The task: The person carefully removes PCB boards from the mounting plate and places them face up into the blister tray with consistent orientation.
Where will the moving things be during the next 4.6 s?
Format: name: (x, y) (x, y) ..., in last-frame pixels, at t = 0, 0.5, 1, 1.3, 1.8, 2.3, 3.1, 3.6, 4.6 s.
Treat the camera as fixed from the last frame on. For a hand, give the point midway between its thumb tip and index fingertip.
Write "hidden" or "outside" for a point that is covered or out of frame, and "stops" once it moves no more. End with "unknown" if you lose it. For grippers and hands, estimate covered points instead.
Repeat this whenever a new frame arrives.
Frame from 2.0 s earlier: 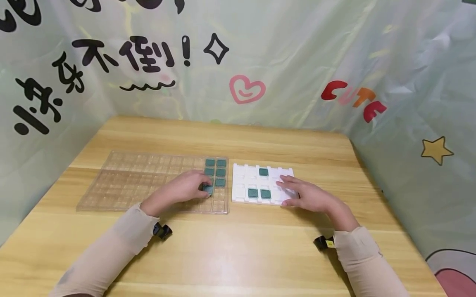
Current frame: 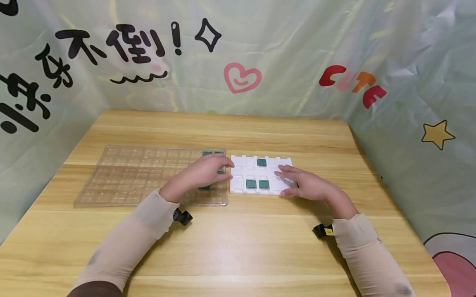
small green square PCB: (261, 163) (261, 163) (261, 163) (261, 163) (261, 163) (261, 163) (261, 163) (259, 159) (249, 163)
left hand: (237, 173) (251, 165) (257, 160) (259, 158) (263, 161) (268, 165) (268, 164) (267, 161) (257, 165)

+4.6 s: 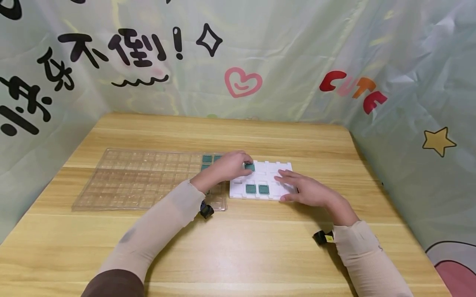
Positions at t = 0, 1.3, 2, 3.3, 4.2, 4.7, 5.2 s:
small green square PCB: (249, 167) (233, 173) (222, 181) (216, 188) (217, 189) (217, 189) hidden
left hand: (257, 169) (240, 175) (230, 183) (223, 191) (224, 192) (225, 190) (238, 185)

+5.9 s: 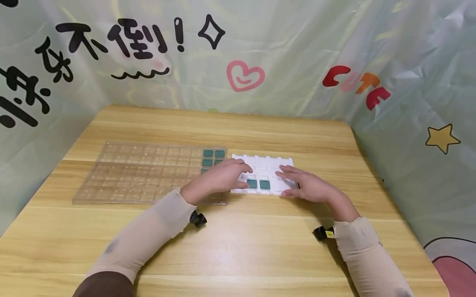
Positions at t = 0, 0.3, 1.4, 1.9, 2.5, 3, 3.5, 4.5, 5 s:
small green square PCB: (251, 184) (251, 184) (252, 184) (252, 184) (249, 183) (241, 182) (232, 183) (219, 192) (218, 195)
left hand: (254, 181) (258, 183) (259, 187) (259, 186) (256, 185) (248, 185) (238, 185) (225, 196) (225, 200)

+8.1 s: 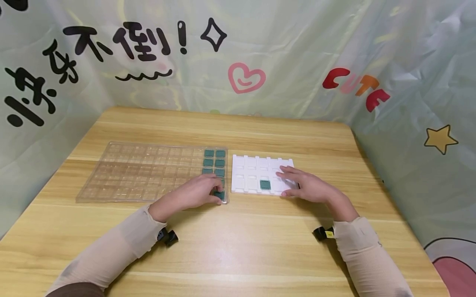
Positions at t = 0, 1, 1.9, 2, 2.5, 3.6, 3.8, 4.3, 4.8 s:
left hand: (225, 200) (226, 198) (245, 183) (249, 181) (258, 178) (273, 185) stops

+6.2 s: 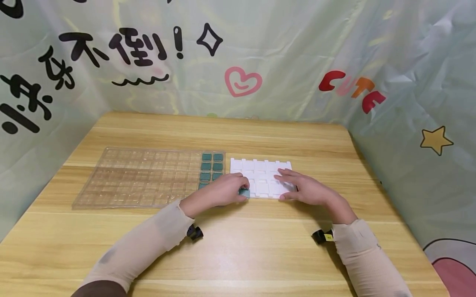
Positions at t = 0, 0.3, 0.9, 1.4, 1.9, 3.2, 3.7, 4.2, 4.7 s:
small green square PCB: (244, 192) (242, 193) (238, 194) (232, 194) (226, 189) (208, 195) (203, 199) stops
left hand: (251, 196) (249, 197) (245, 197) (239, 197) (233, 192) (214, 197) (211, 202) stops

